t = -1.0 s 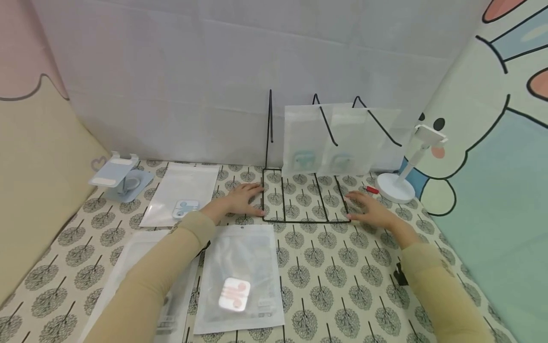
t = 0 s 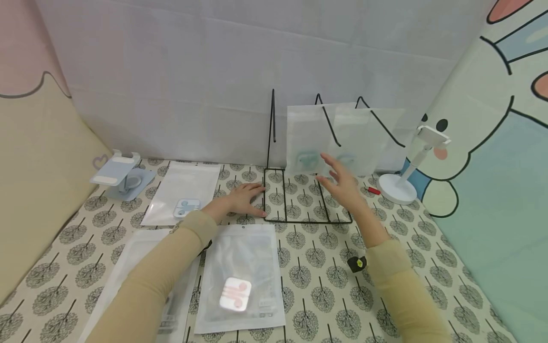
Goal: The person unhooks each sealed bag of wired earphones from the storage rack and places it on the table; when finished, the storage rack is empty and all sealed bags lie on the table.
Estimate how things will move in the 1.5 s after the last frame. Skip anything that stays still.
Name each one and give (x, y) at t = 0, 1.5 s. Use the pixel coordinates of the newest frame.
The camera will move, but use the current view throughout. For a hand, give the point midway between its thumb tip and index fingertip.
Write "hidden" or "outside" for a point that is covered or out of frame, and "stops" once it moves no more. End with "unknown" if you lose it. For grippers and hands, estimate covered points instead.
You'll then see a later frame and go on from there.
right hand: (319, 166) (337, 132)

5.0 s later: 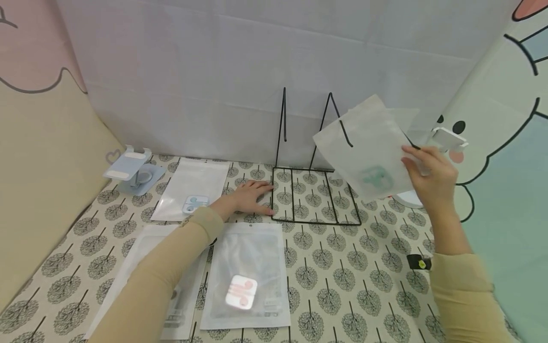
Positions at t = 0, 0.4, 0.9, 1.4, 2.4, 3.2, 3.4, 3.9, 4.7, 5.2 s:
sealed bag of teal earphones: (366, 150) (372, 155) (377, 162) (384, 169) (393, 196) (386, 219) (385, 224) (383, 238) (346, 255) (332, 263)
right hand: (403, 154) (410, 157) (419, 161) (428, 167) (439, 194) (424, 225) (420, 229) (407, 236) (363, 248) (349, 253)

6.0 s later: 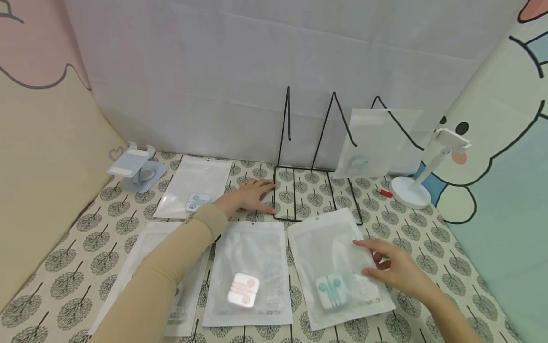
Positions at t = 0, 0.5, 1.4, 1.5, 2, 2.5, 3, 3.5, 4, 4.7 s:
sealed bag of teal earphones: (338, 268) (335, 274) (332, 277) stops
sealed bag of light blue earphones: (375, 144) (375, 144) (375, 144) (375, 144) (375, 144) (375, 144) (375, 144) (379, 144) (380, 146) (387, 155)
right hand: (357, 258) (354, 266) (353, 263) (356, 253) (386, 192) (399, 154) (398, 142) (391, 155) (388, 163) (398, 169)

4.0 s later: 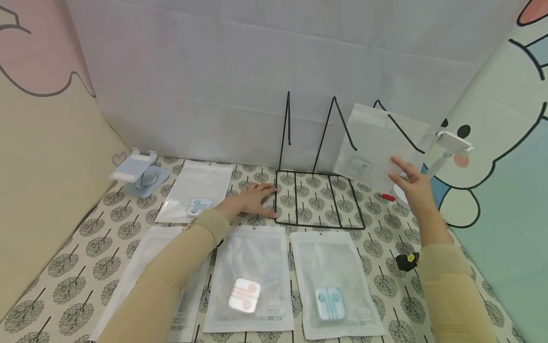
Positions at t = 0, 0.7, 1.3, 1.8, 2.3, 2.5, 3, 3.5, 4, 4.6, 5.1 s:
sealed bag of light blue earphones: (381, 149) (388, 158) (399, 165) (410, 170) (418, 174) (421, 176) (427, 180) (435, 189) (444, 202) (438, 223) (428, 237)
right hand: (390, 166) (400, 172) (418, 177) (430, 181) (441, 181) (446, 181) (457, 182) (465, 188) (475, 197) (470, 219) (458, 234)

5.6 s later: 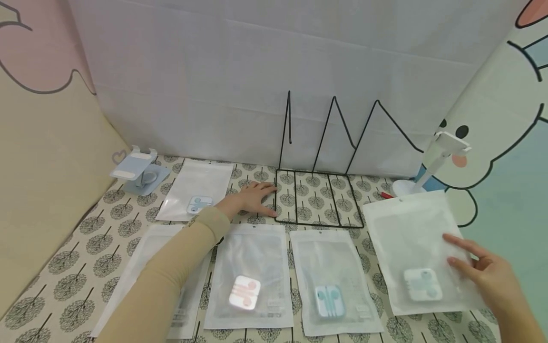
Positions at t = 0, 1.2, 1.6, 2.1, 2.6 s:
sealed bag of light blue earphones: (420, 254) (412, 272) (409, 275) (406, 279) hidden
right hand: (442, 247) (425, 263) (423, 267) (419, 272) unknown

